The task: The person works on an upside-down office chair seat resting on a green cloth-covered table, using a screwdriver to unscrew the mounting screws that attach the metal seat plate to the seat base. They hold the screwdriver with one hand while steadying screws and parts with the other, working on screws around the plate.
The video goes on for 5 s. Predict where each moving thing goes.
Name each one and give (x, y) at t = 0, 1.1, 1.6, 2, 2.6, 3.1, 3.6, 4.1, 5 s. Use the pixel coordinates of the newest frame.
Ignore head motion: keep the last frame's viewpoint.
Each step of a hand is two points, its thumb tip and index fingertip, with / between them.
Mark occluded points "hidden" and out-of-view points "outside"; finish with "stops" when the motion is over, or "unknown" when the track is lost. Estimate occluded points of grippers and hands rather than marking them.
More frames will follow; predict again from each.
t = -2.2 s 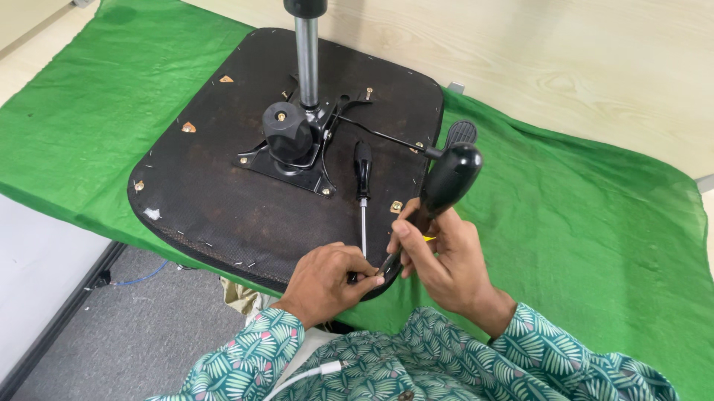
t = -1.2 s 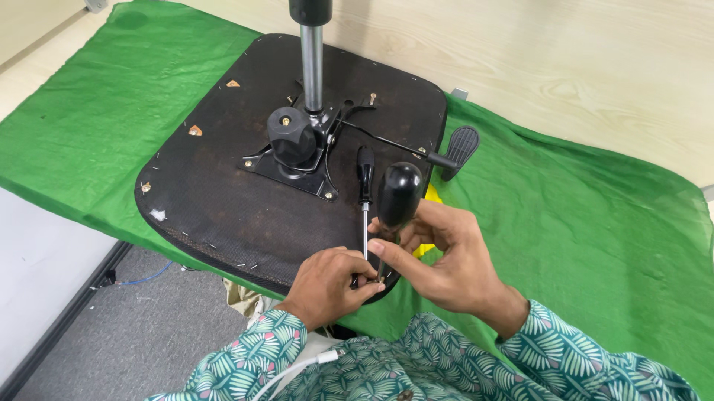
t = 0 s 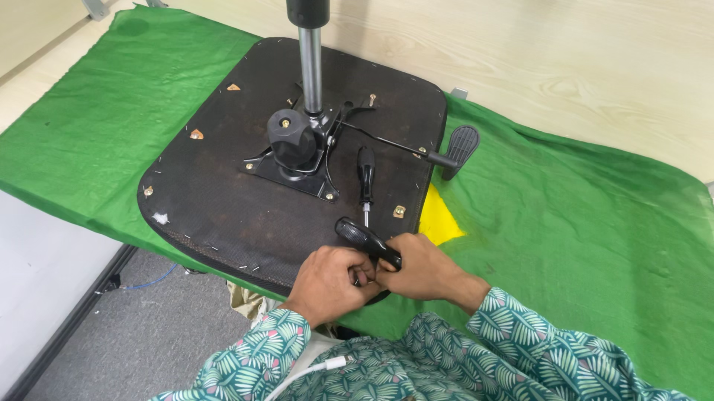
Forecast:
large black-handled screwdriver: (379, 250) (418, 200) (433, 208) (441, 211) (418, 208) (418, 218) (412, 217) (412, 221) (443, 187)
right hand: (383, 273)/(395, 274) (393, 210)/(394, 210) (396, 219)/(411, 208) (413, 219)/(401, 213) (385, 222)/(386, 222) (375, 229)/(384, 234) (395, 243)/(382, 223) (372, 243)/(393, 234) (435, 185)/(423, 192)

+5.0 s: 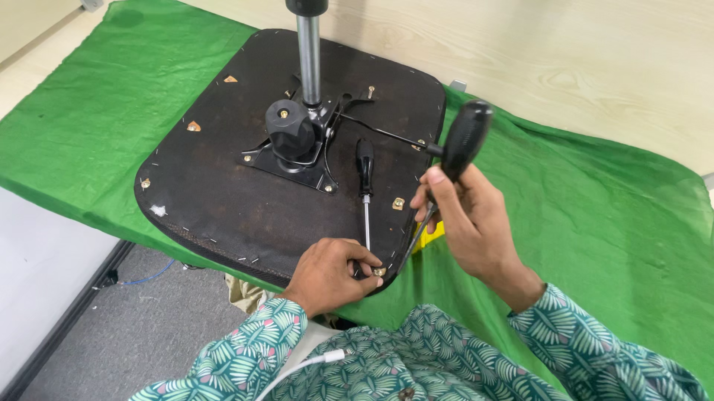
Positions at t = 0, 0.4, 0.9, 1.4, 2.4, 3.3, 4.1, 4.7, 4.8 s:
large black-handled screwdriver: (445, 178) (447, 189) (411, 219) (403, 224) (392, 243) (432, 188) (402, 197) (458, 178) (457, 185)
right hand: (437, 177)/(424, 183) (436, 192)/(419, 197) (394, 242)/(383, 236) (373, 251)/(389, 240) (389, 263)/(400, 258) (410, 188)/(405, 198) (383, 223)/(381, 211) (438, 179)/(428, 176) (444, 185)/(430, 181)

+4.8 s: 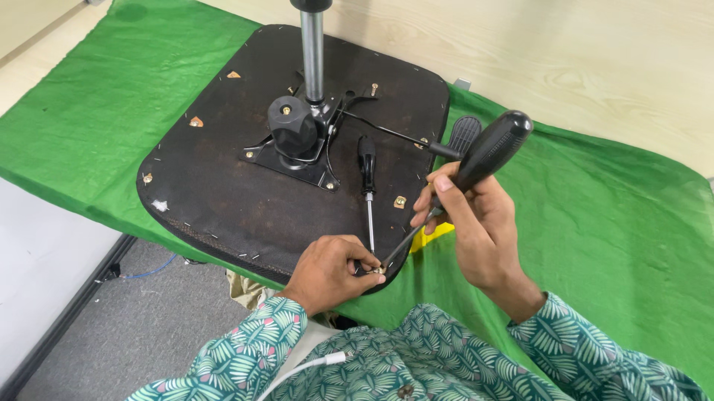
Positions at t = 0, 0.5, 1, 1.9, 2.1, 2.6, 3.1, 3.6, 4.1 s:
large black-handled screwdriver: (460, 183) (446, 196) (432, 209) (385, 214) (387, 215) (402, 195) (385, 236) (429, 174) (456, 187)
right hand: (446, 182)/(432, 178) (424, 204)/(419, 200) (406, 239)/(401, 211) (385, 244)/(373, 218) (374, 246)/(373, 214) (387, 206)/(395, 209) (384, 259)/(392, 253) (424, 176)/(414, 180) (451, 188)/(433, 189)

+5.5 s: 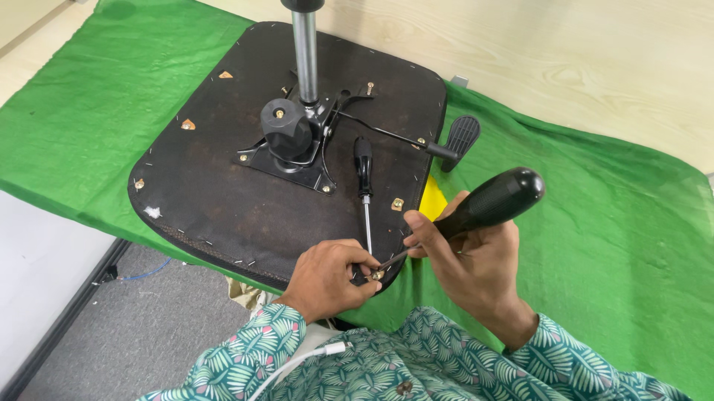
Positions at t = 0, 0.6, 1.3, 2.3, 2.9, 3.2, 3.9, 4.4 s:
large black-handled screwdriver: (457, 221) (443, 222) (420, 232) (420, 231) (413, 222) (413, 227) (402, 225) (401, 216)
right hand: (414, 219)/(430, 231) (407, 238)/(414, 223) (380, 260)/(384, 245) (388, 265)/(387, 238) (398, 250)/(388, 235) (380, 257)/(391, 246) (384, 260)/(384, 235) (393, 246)/(374, 220)

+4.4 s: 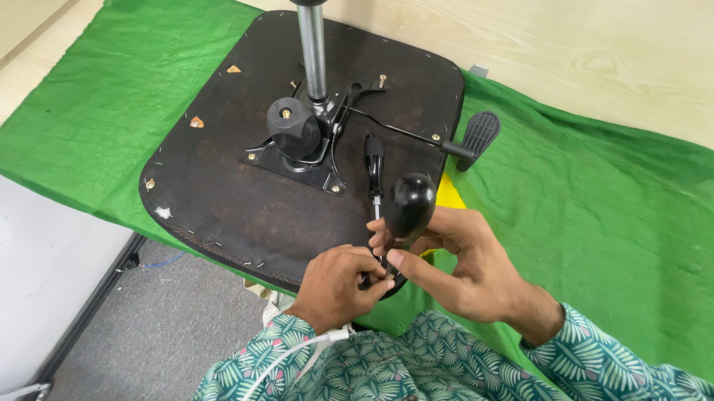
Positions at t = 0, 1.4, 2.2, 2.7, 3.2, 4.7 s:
large black-handled screwdriver: (404, 226) (396, 223) (389, 224) (407, 220) (388, 226) (415, 222)
left hand: (390, 285)/(379, 282) (385, 286)/(381, 278) (386, 286)/(375, 283) (386, 284)/(379, 280) (386, 285)/(375, 282) (375, 243)/(358, 233)
right hand: (396, 257)/(376, 230) (388, 255)/(368, 231) (385, 253)/(365, 226) (372, 250)/(389, 222) (377, 265)/(374, 233) (410, 224)/(407, 231)

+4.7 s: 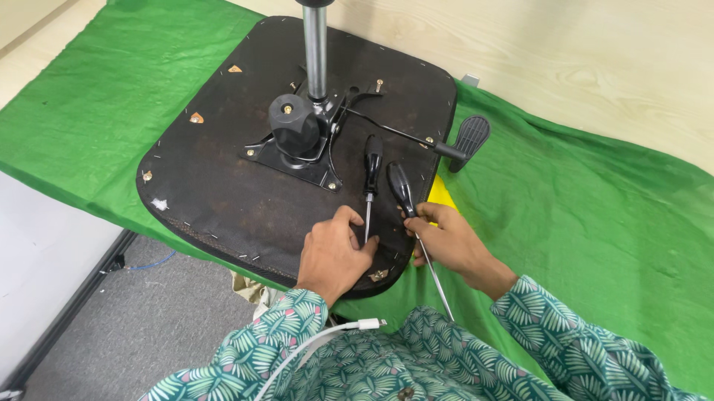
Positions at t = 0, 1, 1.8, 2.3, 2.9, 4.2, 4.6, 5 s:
large black-handled screwdriver: (413, 221) (393, 181) (429, 181) (427, 185) (450, 188) (412, 227) (416, 232) (408, 240)
black-handled screwdriver with silver shaft: (369, 189) (356, 177) stops
left hand: (374, 240)/(358, 230) (392, 275)/(380, 269) (381, 280)/(379, 277) (386, 281)/(371, 280) (402, 269)/(388, 243) (393, 280)/(380, 270) (377, 284)/(378, 277) (381, 283)/(378, 273)
right hand: (408, 222)/(405, 230) (392, 177)/(387, 182) (426, 190)/(428, 173) (424, 196)/(427, 178) (438, 209)/(446, 182) (398, 250)/(405, 212) (403, 257)/(396, 231) (385, 263)/(391, 230)

